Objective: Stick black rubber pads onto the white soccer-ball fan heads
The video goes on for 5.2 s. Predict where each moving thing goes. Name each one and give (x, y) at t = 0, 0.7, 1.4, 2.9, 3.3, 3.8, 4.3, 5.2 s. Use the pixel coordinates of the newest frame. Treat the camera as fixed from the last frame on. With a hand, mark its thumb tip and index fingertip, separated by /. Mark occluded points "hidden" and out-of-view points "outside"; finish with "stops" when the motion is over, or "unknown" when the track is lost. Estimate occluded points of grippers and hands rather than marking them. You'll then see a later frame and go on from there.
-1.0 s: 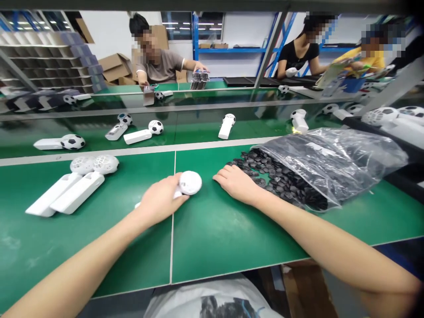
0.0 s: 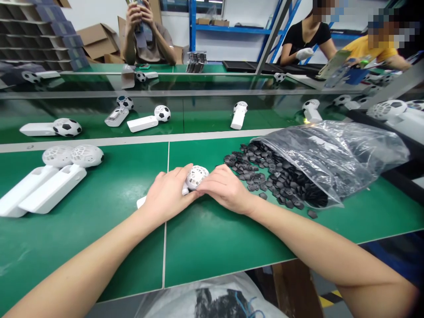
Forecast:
white soccer-ball handheld fan: (180, 185) (185, 183) (180, 178) (185, 175) (188, 169) (187, 173) (188, 171) (196, 174)
black rubber pad: (198, 190) (201, 186) (189, 189) (195, 197) (183, 191) (180, 192) hidden hidden
left hand: (202, 190)/(193, 167) (203, 189)/(196, 171) (181, 183)/(197, 167) (209, 198)/(202, 168) (195, 195)/(200, 170) (193, 200)/(201, 175) (197, 196)/(203, 168) (193, 200)/(197, 174)
right hand: (203, 190)/(199, 190) (207, 177)/(204, 161) (223, 176)/(222, 174) (215, 165)/(215, 162) (216, 165)/(216, 163) (203, 194)/(201, 196) (196, 196)/(195, 174) (230, 179)/(230, 180)

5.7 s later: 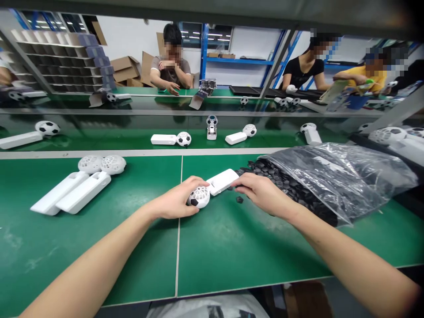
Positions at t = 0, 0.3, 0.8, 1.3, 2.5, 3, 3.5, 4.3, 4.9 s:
white soccer-ball handheld fan: (212, 187) (212, 186) (213, 187) (213, 188) (203, 175) (152, 124) (203, 140) stops
white soccer-ball handheld fan: (91, 185) (91, 185) (91, 185) (91, 185) (91, 185) (91, 185) (107, 177) (201, 198) (203, 198)
black rubber pad: (233, 187) (227, 186) (225, 189) (218, 192) (193, 186) hidden hidden hidden hidden
left hand: (197, 209)/(211, 187) (195, 209)/(210, 187) (207, 204)/(209, 186) (204, 200)/(208, 185) (192, 186)/(194, 169) (155, 142)/(145, 132) (130, 175)/(119, 161) (219, 207)/(214, 179) (219, 208)/(217, 184)
right hand: (239, 187)/(230, 187) (232, 187)/(225, 185) (229, 187)/(224, 186) (221, 194)/(218, 192) (223, 191)/(226, 183) unknown

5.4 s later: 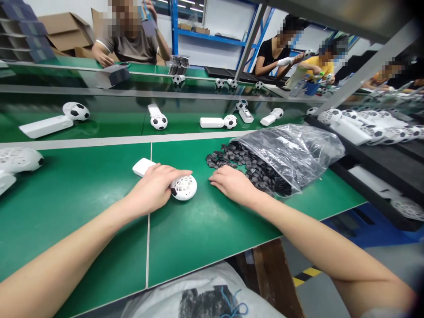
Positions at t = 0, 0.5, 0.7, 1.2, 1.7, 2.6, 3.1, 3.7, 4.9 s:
white soccer-ball handheld fan: (166, 179) (164, 179) (164, 178) (167, 179) (178, 176) (175, 176) (179, 173) (186, 178) (182, 176)
left hand: (165, 187)/(190, 173) (189, 205)/(188, 170) (192, 202)/(188, 174) (191, 205)/(189, 175) (181, 204)/(191, 178) (190, 201)/(190, 170) (187, 196)/(188, 165) (177, 202)/(186, 176) (173, 197)/(181, 174)
right hand: (213, 183)/(210, 183) (197, 193)/(196, 193) (191, 195)/(194, 191) (198, 182)/(195, 169) (221, 177)/(219, 175) (187, 195)/(184, 191) (188, 188)/(185, 173) (221, 171)/(222, 167) (215, 171)/(210, 171)

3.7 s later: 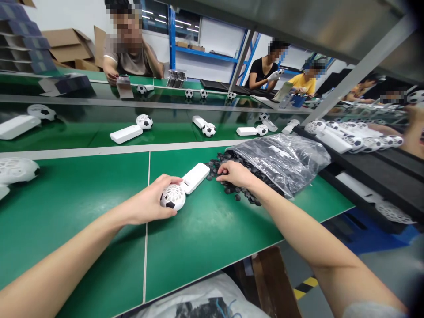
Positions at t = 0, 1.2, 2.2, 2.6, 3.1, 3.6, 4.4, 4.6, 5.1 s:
white soccer-ball handheld fan: (185, 186) (181, 184) (183, 185) (169, 168) (134, 114) (149, 124) stops
white soccer-ball handheld fan: (8, 178) (8, 178) (8, 178) (8, 178) (8, 178) (97, 188) (175, 196) stops
black rubber pad: hidden hidden hidden hidden hidden hidden hidden (231, 179) (214, 186)
left hand: (175, 211)/(184, 184) (172, 206)/(179, 183) (175, 200)/(178, 185) (160, 185)/(163, 165) (140, 136)/(130, 122) unknown
right hand: (218, 179)/(219, 175) (212, 179)/(207, 179) (174, 199)/(177, 189) (200, 193)/(201, 189) (234, 199)/(233, 187) (235, 197)/(235, 187) (238, 186)/(234, 183) (232, 182)/(230, 180) (219, 188)/(213, 186)

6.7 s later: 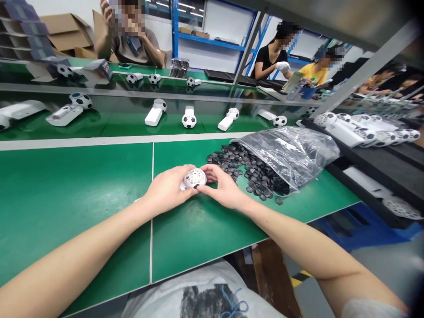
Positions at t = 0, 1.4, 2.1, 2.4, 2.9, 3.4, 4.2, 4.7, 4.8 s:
white soccer-ball handheld fan: (178, 185) (170, 179) (169, 178) (171, 178) (172, 176) (190, 175) (191, 177) (194, 176) (194, 178)
black rubber pad: (197, 187) (183, 190) (184, 190) (184, 189) (180, 188) hidden hidden hidden hidden
left hand: (196, 189)/(195, 168) (188, 197)/(197, 170) (200, 194)/(196, 172) (199, 193)/(198, 175) (197, 196)/(198, 176) (191, 203)/(204, 179) (196, 205)/(205, 178) (195, 202)/(209, 178) (197, 204)/(210, 179)
right hand: (198, 189)/(199, 171) (218, 183)/(214, 184) (201, 190)/(202, 187) (200, 192)/(207, 185) (199, 188)/(204, 179) (218, 177)/(216, 176) (196, 202)/(200, 198) (195, 201)/(203, 193) (201, 197)/(207, 192)

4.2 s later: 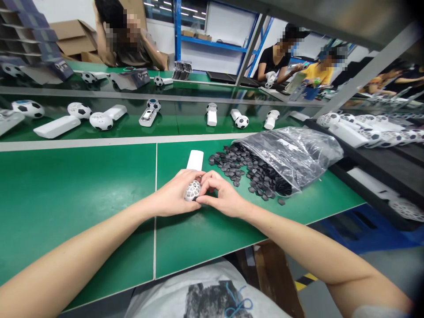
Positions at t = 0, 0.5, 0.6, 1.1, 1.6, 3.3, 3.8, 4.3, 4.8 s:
white soccer-ball handheld fan: (193, 177) (197, 176) (198, 177) (200, 178) (191, 182) (182, 106) stops
white soccer-ball handheld fan: (108, 117) (108, 117) (108, 117) (108, 117) (108, 117) (160, 112) (175, 178) (187, 190) (190, 189)
left hand: (198, 204)/(208, 178) (197, 201)/(211, 177) (199, 203)/(212, 179) (196, 207)/(204, 188) (178, 205)/(189, 183) (166, 125)/(164, 116) (164, 201)/(188, 180) (203, 202)/(199, 176) (203, 196)/(206, 169)
right hand: (198, 201)/(202, 197) (198, 200)/(205, 192) (203, 196)/(209, 191) (237, 185)/(233, 183) (209, 190)/(206, 193) (248, 188)/(247, 177) (249, 176)/(244, 173) (250, 176)/(250, 177) (221, 194)/(218, 195)

